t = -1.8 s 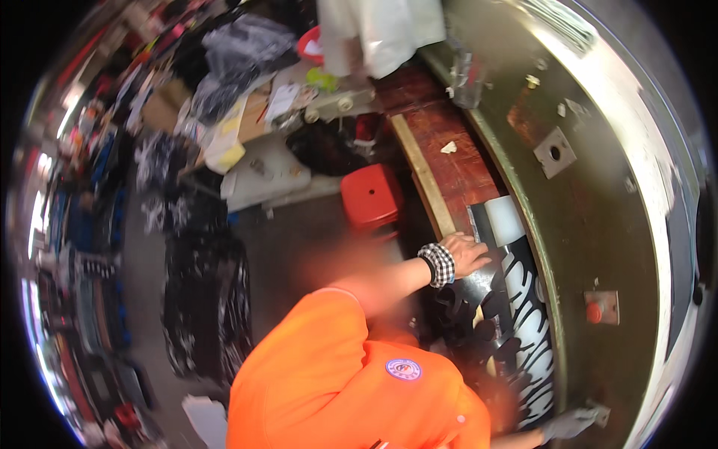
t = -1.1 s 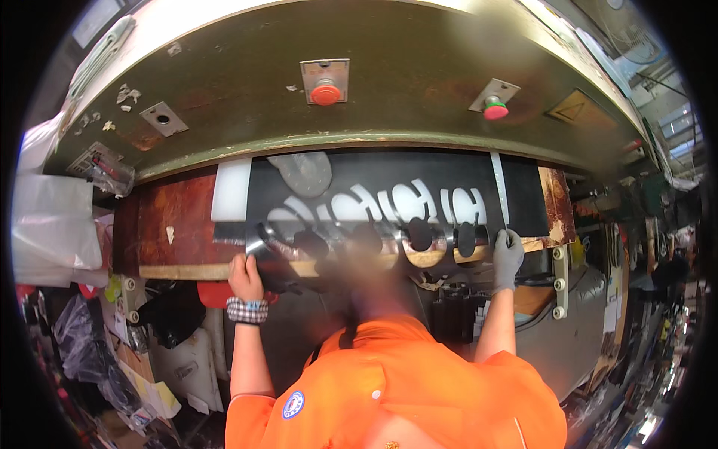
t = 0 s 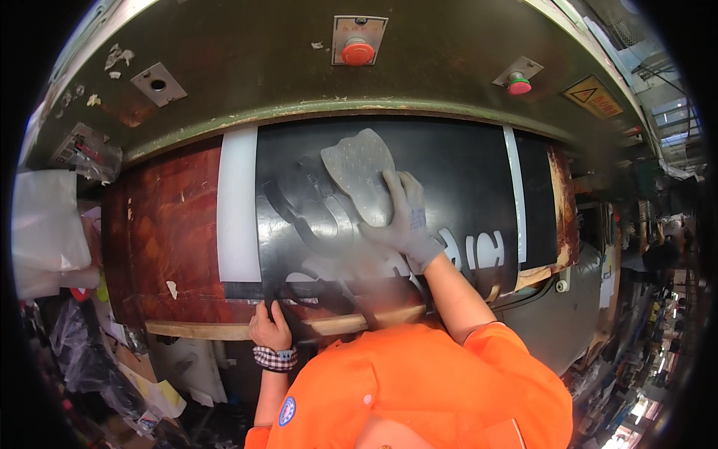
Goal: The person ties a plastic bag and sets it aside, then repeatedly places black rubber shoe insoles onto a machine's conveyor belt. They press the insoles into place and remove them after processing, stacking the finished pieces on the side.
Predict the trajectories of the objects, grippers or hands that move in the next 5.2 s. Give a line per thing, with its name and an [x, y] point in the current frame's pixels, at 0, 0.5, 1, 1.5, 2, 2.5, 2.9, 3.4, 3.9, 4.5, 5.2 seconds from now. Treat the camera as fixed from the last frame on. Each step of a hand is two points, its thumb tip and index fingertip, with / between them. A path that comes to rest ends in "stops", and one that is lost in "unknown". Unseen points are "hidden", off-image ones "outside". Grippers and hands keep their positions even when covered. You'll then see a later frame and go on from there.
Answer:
grey metal cutting die: [361, 174] [362, 142] [362, 142] [362, 142] [423, 180] [441, 121] [441, 121] [441, 121] [421, 157] [463, 170] [449, 144]
black rubber sheet: [387, 213] [365, 184] [370, 173] [377, 199] [372, 221] [360, 203] [347, 189] [363, 176] [364, 210] [366, 213] [347, 186]
red wooden sliding table: [166, 236] [162, 201] [173, 178] [162, 224] [164, 234] [161, 216] [162, 190] [183, 182] [156, 222] [157, 224] [159, 186]
left hand: [274, 302]/[265, 300] [252, 209]/[246, 214] [244, 193]/[242, 202] [251, 258]/[252, 266] [270, 312]/[268, 314] [255, 255]/[247, 259] [237, 184]/[238, 200] [234, 196]/[240, 215] [253, 273]/[246, 281] [256, 289]/[240, 290] [228, 173]/[230, 187]
right hand: [368, 222]/[388, 172] [503, 84]/[498, 95] [507, 178]/[508, 179] [415, 192]/[436, 159] [419, 228]/[441, 186] [449, 144]/[466, 126] [494, 96]/[493, 105] [497, 187]/[498, 188] [395, 203]/[425, 165] [449, 212]/[479, 180] [470, 105]/[488, 109]

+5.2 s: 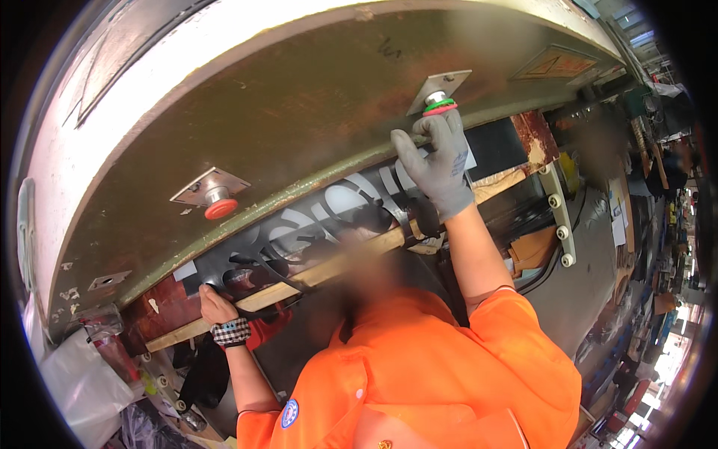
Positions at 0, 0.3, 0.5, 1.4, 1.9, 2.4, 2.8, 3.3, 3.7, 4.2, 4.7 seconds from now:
grey metal cutting die: [398, 172] [392, 159] [387, 149] [469, 247] [486, 227] [493, 258] stops
black rubber sheet: [320, 224] [325, 215] [330, 210] [336, 242] [349, 253] stops
red wooden sliding table: [157, 314] [160, 320] [172, 335] [180, 352] [195, 370] stops
stack of black U-shaped rubber pieces: hidden hidden hidden hidden hidden hidden [403, 283] [383, 325] [387, 309] [300, 300] [366, 357]
left hand: [204, 283]/[211, 287] [205, 283]/[217, 287] [214, 291]/[223, 296] [266, 379]/[268, 377] [441, 310]/[445, 282] [454, 323]/[454, 297] [389, 286]/[389, 288] [401, 344]/[399, 333] [386, 310]/[383, 305] [261, 319]/[275, 322] [378, 359]/[373, 349]
right hand: [400, 137]/[424, 135] [457, 170]/[465, 162] [466, 186]/[469, 183] [473, 275]/[478, 238] [477, 257]/[501, 228] [479, 307]/[488, 294] [455, 332]/[461, 323] [442, 336]/[433, 339] [425, 347]/[429, 337] [399, 347]/[401, 318] [392, 340]/[392, 349]

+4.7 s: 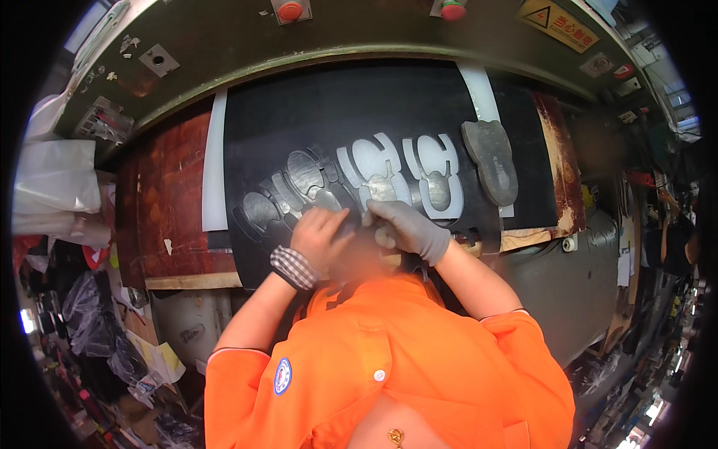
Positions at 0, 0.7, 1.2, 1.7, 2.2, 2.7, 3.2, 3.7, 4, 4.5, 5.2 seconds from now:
grey metal cutting die: [490, 161] [490, 161] [490, 161] [490, 161] [490, 161] [496, 151] [500, 154] [303, 139] [286, 145] [293, 109] [293, 109]
black rubber sheet: [353, 157] [353, 157] [353, 157] [353, 157] [353, 157] [353, 157] [361, 150] [372, 161] [361, 148] stops
red wooden sliding table: [163, 208] [163, 208] [163, 208] [163, 208] [163, 208] [163, 208] [163, 208] [163, 208] [163, 208] [151, 170] [150, 172]
stack of black U-shaped rubber pieces: [337, 219] [183, 116] [278, 237] [270, 224] [143, 199] [178, 220] [182, 225] stops
left hand: [349, 230]/[347, 206] [151, 111]/[162, 122] [311, 266]/[298, 236] [251, 221]/[261, 211] [87, 220]/[103, 214] [207, 240]/[202, 222] [254, 176]/[239, 154] [271, 212]/[252, 187] [272, 208]/[254, 183] [236, 172]/[233, 173] [252, 140]/[249, 155]
right hand: [370, 205]/[368, 225] [330, 253]/[342, 224] [324, 201]/[324, 232] [293, 253]/[303, 244] [296, 264]/[305, 244] [494, 184]/[509, 167] [497, 180]/[520, 164] [305, 175]/[327, 136] [282, 178]/[294, 138] [442, 23]/[442, 28] [501, 115]/[508, 121]

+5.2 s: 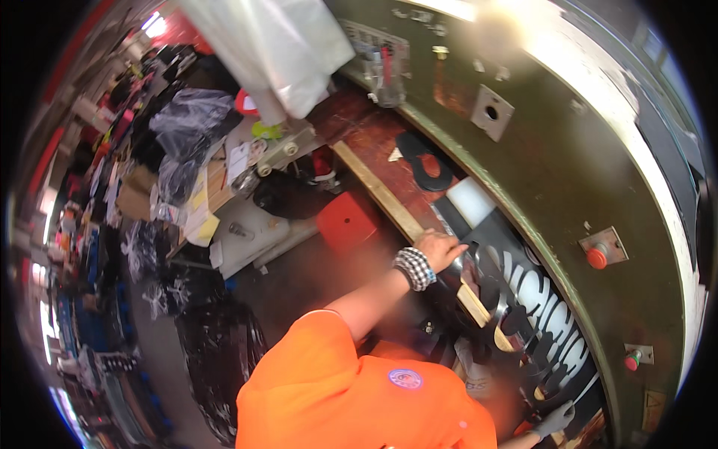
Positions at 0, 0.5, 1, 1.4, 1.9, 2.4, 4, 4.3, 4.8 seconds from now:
grey metal cutting die: [505, 260] [505, 260] [520, 290] [528, 283] [548, 293] [566, 303] stops
black rubber sheet: [527, 297] [500, 326] [504, 327] [513, 322] [529, 294] [524, 307] [520, 300] [522, 294] [524, 312]
red wooden sliding table: [376, 152] [354, 161] [393, 163] [398, 154] [404, 152] [433, 167] [398, 158] [402, 150] [437, 187]
left hand: [463, 246]/[448, 250] [419, 289]/[405, 282] [387, 299]/[381, 294] [412, 279]/[403, 275] [461, 226]/[448, 225] [450, 228]/[434, 234] [452, 223]/[442, 216] [460, 211]/[451, 208] [441, 227]/[432, 233]
right hand: [572, 401]/[571, 406] [513, 330]/[538, 317] [499, 326]/[536, 310] [521, 311]/[558, 302] [614, 322]/[615, 336] [559, 397]/[559, 398] [627, 329]/[627, 328] [601, 339]/[604, 340] [554, 399]/[561, 404]

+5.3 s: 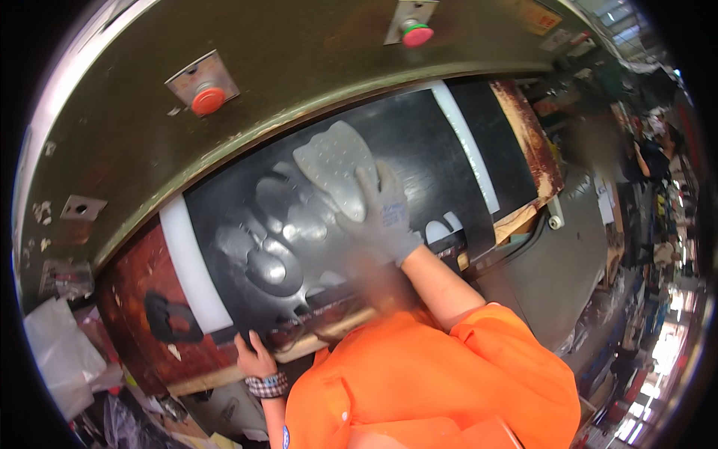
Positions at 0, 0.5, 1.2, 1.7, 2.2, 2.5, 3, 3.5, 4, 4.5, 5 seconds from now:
grey metal cutting die: [339, 166] [415, 163] hidden hidden [418, 151] [434, 181] [495, 178] [521, 205] [524, 225] stops
black rubber sheet: [325, 219] [338, 216] [297, 178] [323, 132] [327, 197] [342, 234] [356, 257] stops
red wooden sliding table: [140, 297] [141, 298] [138, 274] [511, 103] [155, 340] [147, 323] stops
stack of black U-shaped rubber pieces: hidden hidden hidden hidden hidden hidden hidden hidden hidden [437, 239] [369, 245]
left hand: [250, 331]/[241, 328] [259, 344]/[245, 343] [185, 237]/[184, 240] [182, 229]/[180, 233] [228, 313]/[228, 309] [249, 348]/[242, 340] outside [440, 266]/[445, 237] [429, 284]/[430, 256] [422, 224]/[421, 228] [401, 274]/[400, 256]
right hand: [338, 213]/[356, 167] [417, 205]/[440, 165] [380, 59]/[388, 65] [424, 118]/[429, 122] [482, 207]/[486, 204] [427, 222]/[453, 186] [499, 208]/[508, 188] [500, 228]/[521, 213] [478, 242]/[493, 226] [422, 289]/[437, 258] [434, 301]/[440, 292]

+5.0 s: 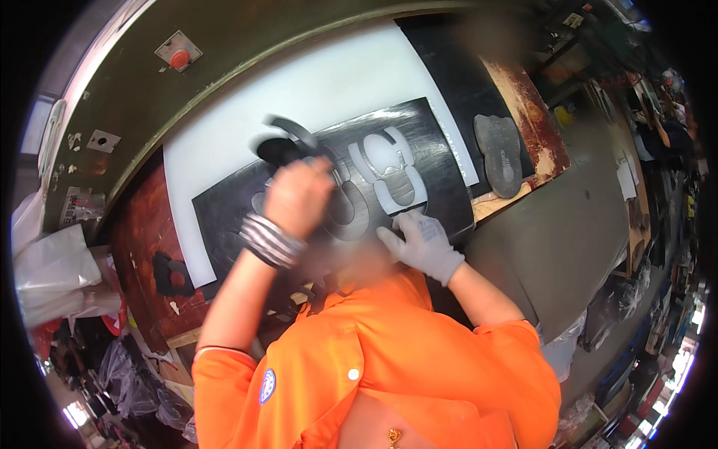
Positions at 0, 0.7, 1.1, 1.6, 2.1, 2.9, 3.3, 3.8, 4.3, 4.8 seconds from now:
black rubber sheet: [337, 196] [337, 196] [337, 196] [337, 196] [337, 196] [337, 196] [337, 196] [354, 198] [349, 195] [312, 207]
stack of black U-shaped rubber pieces: [289, 146] [318, 178] [189, 157] [298, 224] [169, 229] [157, 247] [101, 272] [150, 277] [164, 283] [164, 283]
left hand: [324, 177]/[324, 160] [285, 173]/[301, 182] [200, 179]/[207, 167] [275, 218]/[279, 215] [206, 255]/[191, 237] [124, 250]/[136, 255] [78, 285]/[80, 279] [163, 278]/[149, 271] [232, 298]/[220, 290] [268, 354]/[275, 355]
right hand: [384, 227]/[397, 222] [342, 258]/[356, 236] [334, 248]/[353, 244] [311, 268]/[323, 250] [287, 269]/[312, 273] [289, 292]/[301, 271] [284, 275]/[293, 267] [389, 203]/[391, 203] [487, 184]/[499, 183] [422, 139]/[429, 146]

